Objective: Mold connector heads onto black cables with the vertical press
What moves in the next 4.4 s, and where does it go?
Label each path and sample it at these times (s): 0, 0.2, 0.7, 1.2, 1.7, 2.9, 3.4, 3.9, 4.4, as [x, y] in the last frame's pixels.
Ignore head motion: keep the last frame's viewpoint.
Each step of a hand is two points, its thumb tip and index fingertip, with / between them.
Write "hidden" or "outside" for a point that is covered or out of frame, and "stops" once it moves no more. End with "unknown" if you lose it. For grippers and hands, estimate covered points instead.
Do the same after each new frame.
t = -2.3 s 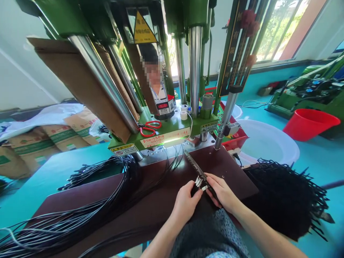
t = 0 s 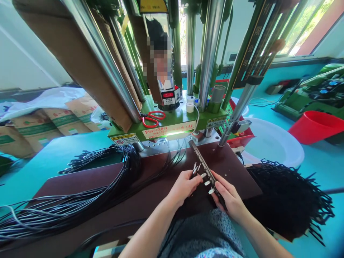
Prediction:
small bunch of black cables with bare metal plugs: [191, 179] [191, 179] [191, 179] [185, 176] [186, 179] [184, 188] [186, 196] stops
left hand: [204, 176]/[201, 181] [204, 174]/[202, 180] [203, 176]/[200, 182] [195, 167]/[196, 172] [197, 172]/[195, 181] [191, 169]/[188, 175] [187, 162]/[186, 173] [189, 160]/[183, 171] [190, 159]/[187, 169]

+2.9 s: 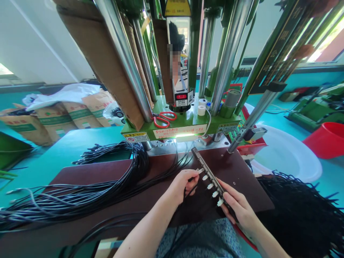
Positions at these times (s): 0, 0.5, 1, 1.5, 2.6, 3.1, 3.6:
small bunch of black cables with bare metal plugs: [190, 192] [192, 200] [194, 201] [192, 200] [191, 187] [192, 184] [192, 184]
small bunch of black cables with molded heads: [181, 161] [181, 161] [181, 161] [181, 161] [186, 155] stops
left hand: [199, 173]/[196, 180] [195, 166]/[194, 177] [198, 165]/[191, 175] [199, 164]/[195, 173] [188, 142]/[188, 146] [187, 141]/[188, 142] [186, 140]/[188, 142]
right hand: [224, 191]/[215, 179] [221, 191]/[213, 179] [222, 191]/[213, 180] [220, 190]/[213, 180] [215, 175]/[212, 175] [184, 124]/[184, 121] [183, 130]/[182, 129]

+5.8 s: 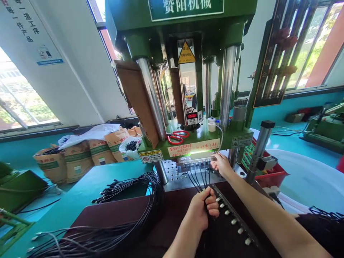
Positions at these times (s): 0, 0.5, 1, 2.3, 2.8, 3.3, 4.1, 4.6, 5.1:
small bunch of black cables with bare metal plugs: [216, 233] [216, 233] [216, 233] [196, 183] [197, 179] [196, 182] [197, 180] [198, 181] [197, 183]
small bunch of black cables with molded heads: [204, 192] [92, 205] [120, 189] hidden hidden hidden hidden hidden hidden
metal connector holder bar: [198, 161] [220, 174] hidden [227, 188] [227, 188] [227, 188] hidden hidden hidden
left hand: [212, 188]/[213, 195] [102, 192]/[105, 203] [121, 180]/[127, 181] [201, 185]/[199, 188] [198, 171]/[197, 175] [188, 172]/[185, 167] [191, 163]/[190, 163] [190, 163]/[190, 163] [188, 163]/[190, 163]
right hand: [213, 153]/[211, 156] [238, 170]/[237, 171] unknown

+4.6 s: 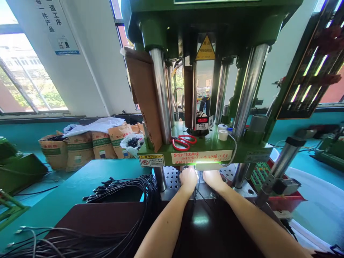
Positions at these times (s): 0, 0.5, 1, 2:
small bunch of black cables with bare metal plugs: [198, 191] [197, 193] [199, 200] [198, 197]
left hand: [192, 171]/[192, 171] [191, 171]/[192, 171] [198, 173]/[199, 175] [200, 171]/[198, 169]

